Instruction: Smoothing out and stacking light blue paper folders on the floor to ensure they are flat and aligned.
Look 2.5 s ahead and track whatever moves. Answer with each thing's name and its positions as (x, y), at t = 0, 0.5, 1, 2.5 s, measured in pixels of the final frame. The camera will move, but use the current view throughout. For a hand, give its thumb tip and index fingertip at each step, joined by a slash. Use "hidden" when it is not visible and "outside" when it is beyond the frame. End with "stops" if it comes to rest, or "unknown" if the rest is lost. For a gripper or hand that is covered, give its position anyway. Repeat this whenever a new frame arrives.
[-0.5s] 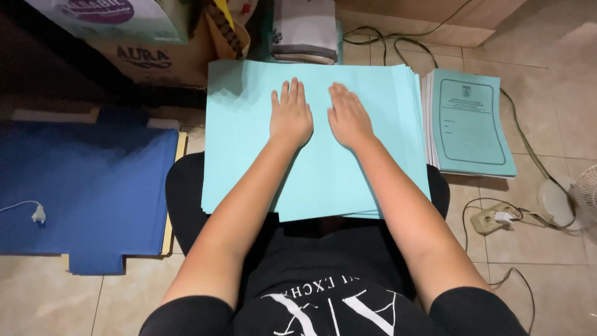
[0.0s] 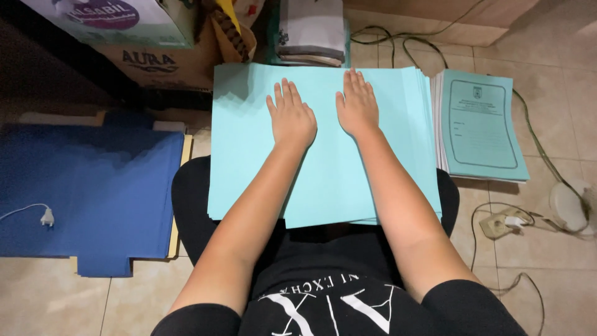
right hand: (338, 93)/(345, 74) (364, 186)/(374, 160) (311, 105)/(309, 81) (326, 89)/(332, 67)

